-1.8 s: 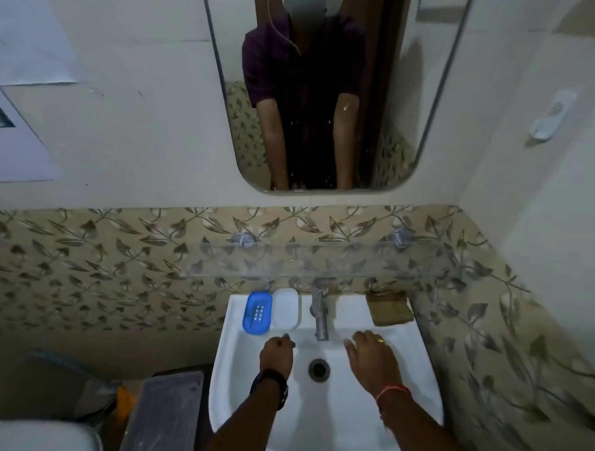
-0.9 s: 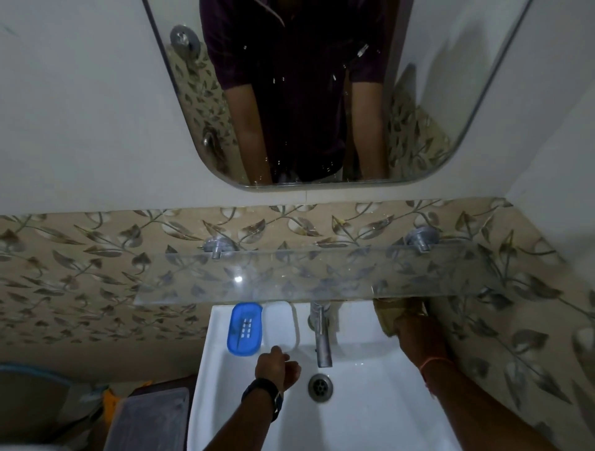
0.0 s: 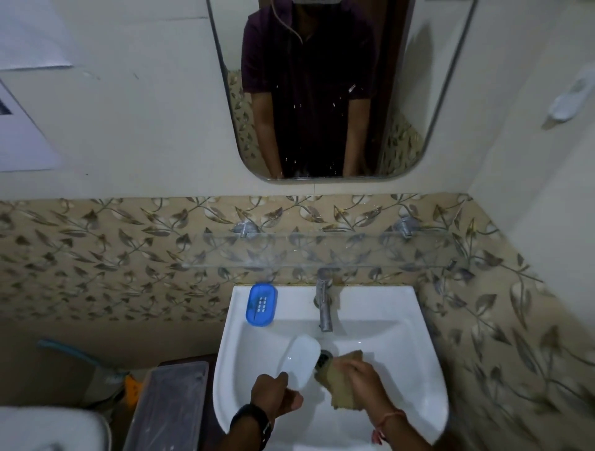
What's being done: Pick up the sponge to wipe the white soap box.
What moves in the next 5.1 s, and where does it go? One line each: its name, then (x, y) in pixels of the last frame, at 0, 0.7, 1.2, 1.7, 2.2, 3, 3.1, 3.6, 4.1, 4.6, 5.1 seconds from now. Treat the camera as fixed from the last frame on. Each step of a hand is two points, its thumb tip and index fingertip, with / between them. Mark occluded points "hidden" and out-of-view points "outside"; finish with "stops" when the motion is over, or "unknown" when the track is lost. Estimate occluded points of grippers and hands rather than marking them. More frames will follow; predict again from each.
white soap box: (298, 362) (312, 366) (294, 353) (311, 343) (297, 343) (303, 339) (304, 332) (310, 332) (310, 340) (311, 339) (304, 327)
olive sponge pad: (341, 379) (339, 378) (371, 386) (377, 382) (362, 358) (316, 325) (316, 336) (326, 331) (321, 327) (322, 325) (374, 314)
left hand: (285, 381)/(289, 395) (302, 355)/(313, 364) (289, 351)/(294, 348) (314, 366)/(291, 325) (301, 342)/(306, 340) (306, 322)/(322, 343) (304, 318)/(321, 345) (312, 319)/(334, 345) (309, 319)/(338, 344) (310, 319)/(336, 342) (293, 318)/(318, 322)
right hand: (339, 366)/(333, 370) (331, 349)/(332, 356) (374, 375)/(379, 345) (380, 378)/(387, 365) (367, 359)/(361, 340) (311, 330)/(305, 321) (309, 342)/(302, 335) (321, 323)/(316, 312) (317, 326)/(310, 317) (320, 327)/(309, 315) (376, 310)/(369, 299)

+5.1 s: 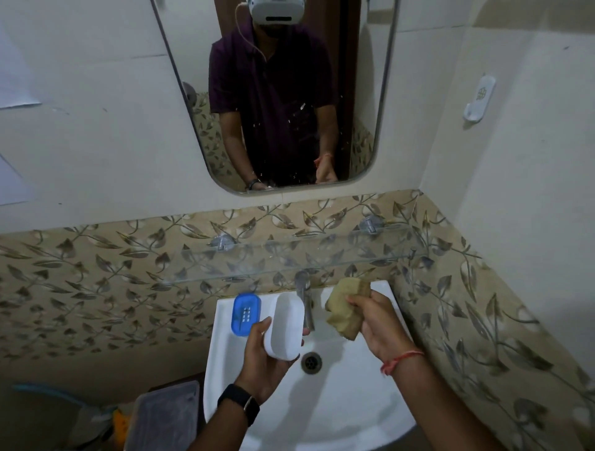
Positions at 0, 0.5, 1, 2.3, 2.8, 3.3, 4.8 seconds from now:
white soap box: (284, 326) (285, 321) (292, 319) (298, 296) (298, 296) (299, 294) (290, 302)
olive sponge pad: (347, 306) (331, 325) (328, 321) (326, 308) (318, 330) (321, 335) (310, 315)
left hand: (272, 318)/(297, 321) (285, 322)/(264, 308) (297, 320)/(275, 317) (285, 295)/(299, 292) (285, 297)/(298, 293) (289, 302)/(299, 296) (300, 320)/(302, 309)
right hand: (348, 302)/(342, 293) (332, 321)/(325, 309) (327, 315)/(318, 307) (323, 302)/(314, 294) (319, 316)/(308, 312) (318, 312)/(311, 308) (312, 337)/(303, 312)

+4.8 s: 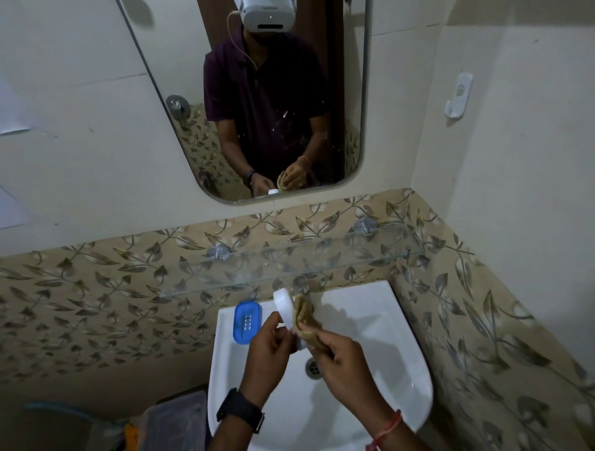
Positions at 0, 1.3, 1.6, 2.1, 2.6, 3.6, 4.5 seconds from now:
white soap box: (285, 310) (318, 327) (292, 324) (310, 333) (297, 345) (286, 359) hidden
olive sponge pad: (305, 322) (328, 361) (323, 368) (328, 368) (318, 336) (299, 343) hidden
left hand: (296, 327)/(298, 316) (320, 362)/(283, 308) (305, 349)/(274, 309) (323, 354)/(308, 304) (296, 322)/(317, 324) (279, 322)/(307, 328) unknown
right hand: (308, 344)/(298, 319) (332, 321)/(325, 321) (336, 328)/(319, 334) (310, 348)/(301, 325) (309, 328)/(308, 313) (289, 335)/(288, 325) unknown

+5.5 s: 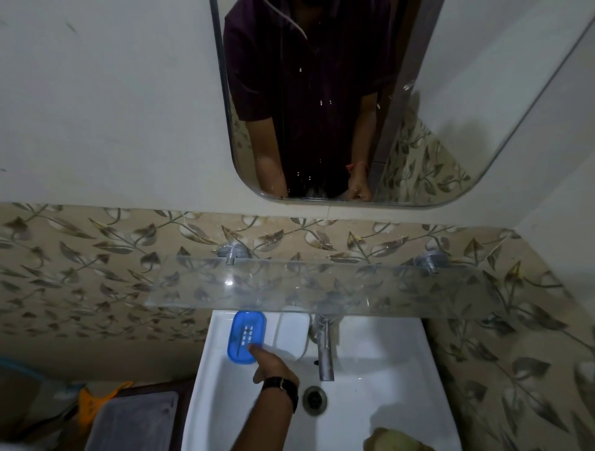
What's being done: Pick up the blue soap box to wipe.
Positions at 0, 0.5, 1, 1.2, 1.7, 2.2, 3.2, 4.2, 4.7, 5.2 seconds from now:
blue slotted soap box: (246, 337) (251, 346) (257, 357) (292, 370) (330, 387) (341, 378) (356, 397) (360, 388) (368, 395) (360, 402)
olive sponge pad: hidden hidden (373, 425) (360, 404) (355, 448) (421, 390) (385, 399) (381, 414) (374, 431) (388, 409)

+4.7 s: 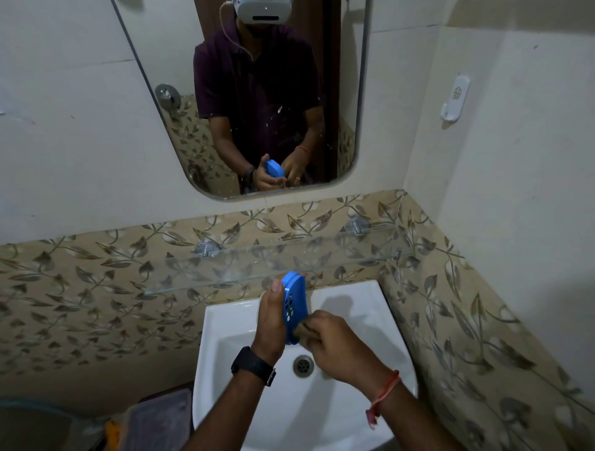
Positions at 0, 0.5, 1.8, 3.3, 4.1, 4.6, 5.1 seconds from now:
blue slotted soap box: (294, 306) (288, 310) (271, 289) (274, 312) (294, 307) (275, 286) (287, 291)
olive sponge pad: (303, 330) (304, 308) (285, 311) (327, 309) (301, 331) (348, 331) (308, 315)
left hand: (280, 276)/(304, 283) (269, 280)/(311, 282) (244, 264)/(290, 265) (245, 278)/(293, 285) (277, 279)/(302, 277) (257, 260)/(290, 256) (271, 262)/(295, 258)
right hand: (302, 334)/(292, 341) (293, 294)/(291, 290) (279, 313)/(269, 305) (332, 295)/(326, 294) (304, 334)/(294, 333) (349, 318)/(339, 309) (289, 316)/(294, 312)

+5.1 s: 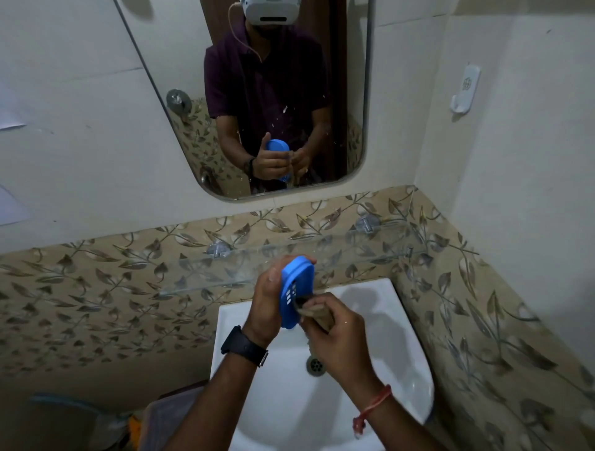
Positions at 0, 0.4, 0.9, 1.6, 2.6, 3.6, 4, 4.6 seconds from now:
blue slotted soap box: (296, 290) (284, 291) (282, 299) (301, 291) (276, 293) (304, 266) (322, 298) (296, 280)
olive sponge pad: (317, 314) (305, 339) (295, 284) (314, 316) (308, 317) (341, 321) (359, 328) (322, 335)
left hand: (278, 262)/(304, 258) (268, 270)/(304, 269) (265, 268)/(306, 268) (285, 261)/(311, 260) (248, 269)/(284, 257) (310, 270)/(318, 253) (339, 301)/(339, 276) (276, 246)/(305, 247)
right hand: (298, 315)/(303, 311) (293, 326)/(293, 307) (280, 293)/(287, 289) (321, 322)/(314, 316) (310, 332)/(306, 324) (331, 308)/(332, 299) (345, 306)/(349, 305) (313, 313)/(309, 301)

